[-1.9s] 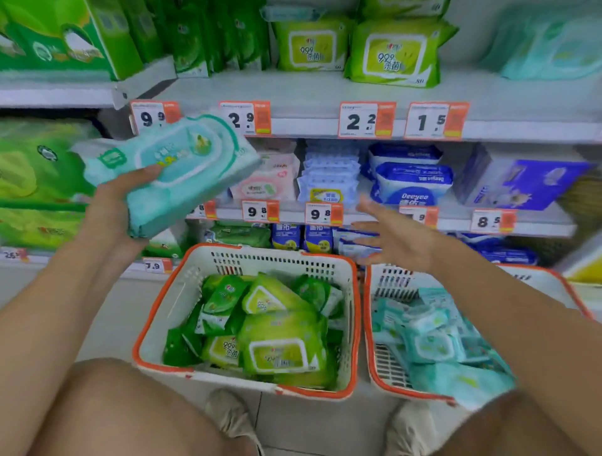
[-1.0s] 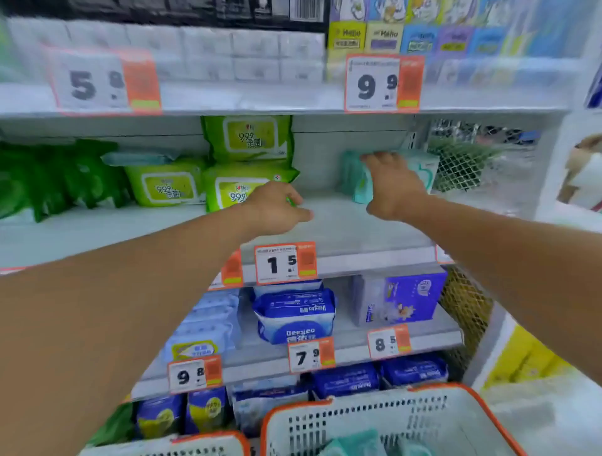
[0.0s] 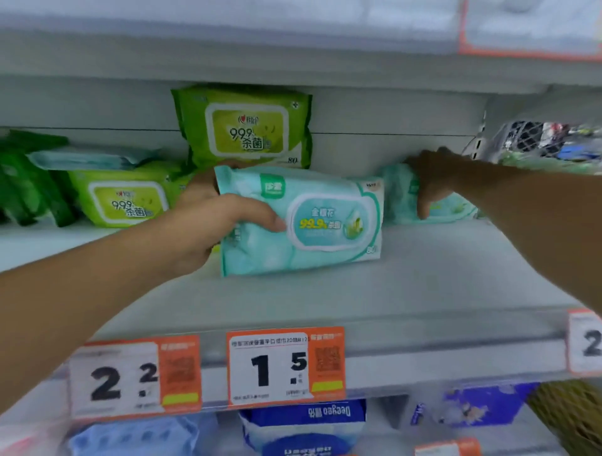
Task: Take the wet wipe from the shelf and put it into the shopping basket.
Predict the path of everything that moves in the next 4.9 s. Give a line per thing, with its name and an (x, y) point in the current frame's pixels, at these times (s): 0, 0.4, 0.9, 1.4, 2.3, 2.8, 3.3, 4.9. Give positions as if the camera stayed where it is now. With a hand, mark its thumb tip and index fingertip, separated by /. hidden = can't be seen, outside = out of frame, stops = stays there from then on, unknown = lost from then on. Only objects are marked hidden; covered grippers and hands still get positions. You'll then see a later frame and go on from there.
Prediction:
large teal wet wipe pack: (301, 221) (40, 253) hidden hidden hidden hidden hidden hidden
large teal wet wipe pack: (428, 195) (377, 189) outside hidden hidden hidden hidden hidden
large lime green wet wipe pack: (235, 205) (235, 205) (235, 205) (235, 205) (235, 205) (117, 233) (160, 236) hidden
large lime green wet wipe pack: (245, 127) (245, 127) (245, 127) (245, 127) (245, 127) (238, 127) (236, 141) outside
left hand: (281, 233)/(283, 192) (54, 270)/(122, 202) unknown
right hand: (409, 209)/(406, 176) (379, 237)/(378, 154) unknown

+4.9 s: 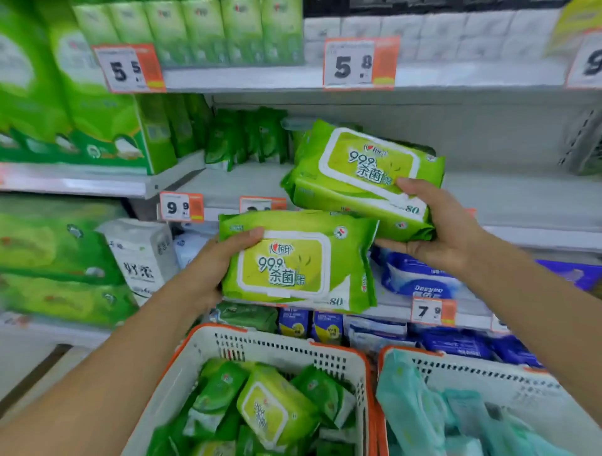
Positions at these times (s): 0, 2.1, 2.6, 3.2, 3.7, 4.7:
large lime green wet wipe pack: hidden (414, 161) (417, 163) (405, 159) (406, 171) (292, 425)
large lime green wet wipe pack: hidden (339, 155) (343, 161) (321, 150) (279, 162) (200, 414)
left hand: (274, 240)/(274, 238) (340, 146)/(321, 141) (342, 154)/(324, 144) (320, 130)/(307, 137) (265, 146)/(267, 151) (194, 359)/(181, 356)
right hand: (395, 185)/(382, 181) (436, 136)/(423, 149) (425, 128)/(436, 144) (422, 148)/(425, 153) (432, 158)/(431, 160) (321, 420)/(327, 401)

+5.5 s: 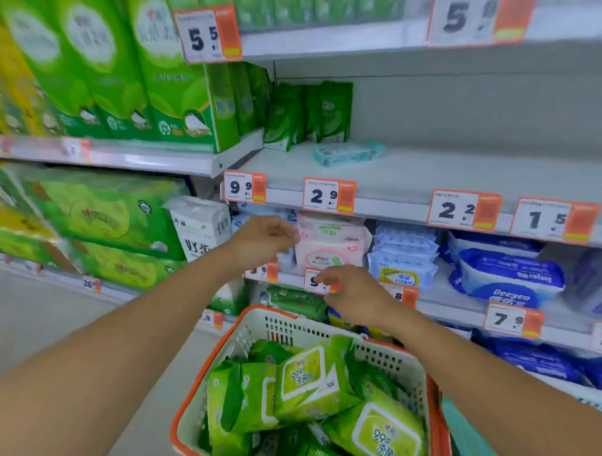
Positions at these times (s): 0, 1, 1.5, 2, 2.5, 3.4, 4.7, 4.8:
small teal wet wipe pack: (348, 152) (335, 133) (323, 134) (351, 147) (354, 149) (435, 341) (439, 396) (419, 392)
small dark green wipe pack: (334, 113) hidden hidden (333, 124) (323, 132) (363, 299) (349, 321) (352, 343)
small dark green wipe pack: hidden (336, 100) (336, 100) (358, 106) (353, 112) (417, 254) (386, 320) (390, 340)
left hand: (294, 243)/(299, 239) (313, 134)/(291, 126) (312, 126)/(308, 132) (344, 138)/(344, 141) (332, 124)/(337, 132) (381, 283)/(372, 268) (369, 272)/(370, 281) (389, 303)/(377, 303)
right hand: (328, 293)/(315, 280) (359, 110)/(360, 113) (336, 133)/(335, 125) (361, 134)/(359, 132) (369, 129)/(361, 126) (435, 280)/(440, 289) (427, 337)/(418, 340) (413, 344)/(410, 349)

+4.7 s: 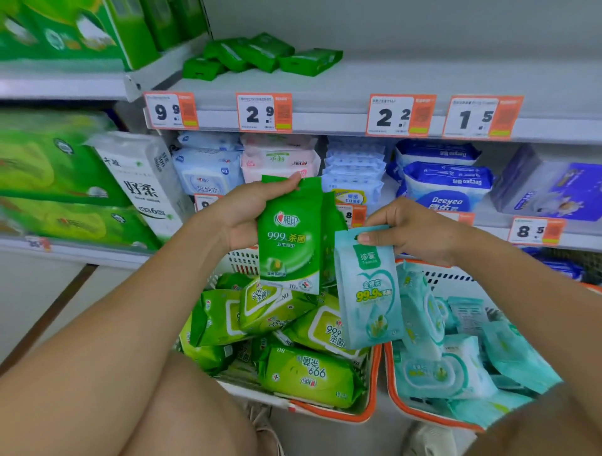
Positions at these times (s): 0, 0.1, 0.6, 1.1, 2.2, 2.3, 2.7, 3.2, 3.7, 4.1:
small teal wet wipe pack: (369, 286) (353, 286) (389, 272) (433, 293) hidden hidden hidden hidden hidden hidden
small dark green wipe pack: (290, 234) (296, 255) (243, 276) (232, 349) stops
small dark green wipe pack: (332, 235) (336, 253) (355, 329) stops
small dark green wipe pack: (230, 53) (230, 53) (230, 53) (230, 53) (237, 52) (237, 54) (261, 49) (262, 87) (239, 231) (226, 265)
small dark green wipe pack: (265, 51) (265, 51) (265, 51) (265, 51) (265, 49) (257, 44) (291, 15) (345, 59) (314, 204) (246, 257)
left hand: (302, 182)/(309, 196) (324, 212)/(318, 217) (257, 241)/(245, 242) (400, 267)/(402, 258) (250, 76)/(222, 39) (251, 69)/(226, 39) (254, 39)/(240, 52) (250, 24)/(236, 46) (248, 186)/(224, 202) (219, 249)/(209, 239)
right hand: (360, 239)/(353, 244) (348, 247)/(348, 252) (386, 241)/(382, 241) (444, 254)/(443, 259) (262, 76)/(273, 33) (246, 71)/(263, 40) (307, 24)/(313, 34) (367, 27)/(356, 38) (330, 169)/(319, 174) (256, 246)/(258, 240)

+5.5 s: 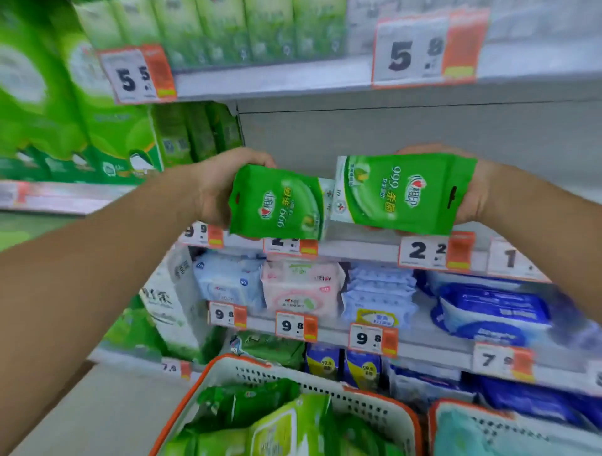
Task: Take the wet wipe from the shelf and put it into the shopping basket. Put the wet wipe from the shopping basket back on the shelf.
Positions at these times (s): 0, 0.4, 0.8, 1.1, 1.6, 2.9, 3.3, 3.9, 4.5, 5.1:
large teal wet wipe pack: (458, 434) (458, 434) (458, 434) (458, 434) (458, 434) (458, 434) (458, 434) (458, 434) (458, 434) outside
small dark green wipe pack: (280, 204) (232, 359) outside outside outside hidden hidden hidden hidden hidden
white shopping basket with orange rim: (517, 434) (517, 434) (517, 434) (517, 434) (517, 434) (517, 434) outside outside outside outside

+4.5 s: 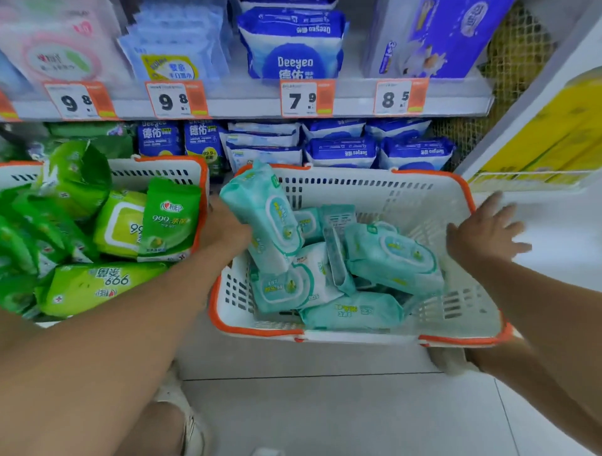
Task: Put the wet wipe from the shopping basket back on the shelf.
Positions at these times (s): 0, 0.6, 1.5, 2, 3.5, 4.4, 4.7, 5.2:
large teal wet wipe pack: (293, 281) (293, 281) (293, 281) (293, 281) hidden hidden hidden (351, 256)
large teal wet wipe pack: (262, 216) (303, 195) (377, 192) (369, 193) stops
large teal wet wipe pack: (393, 259) (418, 235) (446, 212) (424, 246) hidden outside outside hidden
white shopping basket with orange rim: (356, 254) (380, 237) stops
left hand: (248, 228)/(220, 198) (314, 189)/(259, 175) (424, 165)/(376, 180) (397, 236)/(371, 224) outside outside outside (342, 251)/(302, 247)
right hand: (453, 228)/(497, 204) (362, 237)/(359, 197) (434, 236)/(426, 194) (430, 287)/(439, 250) outside outside outside (377, 245)/(385, 234)

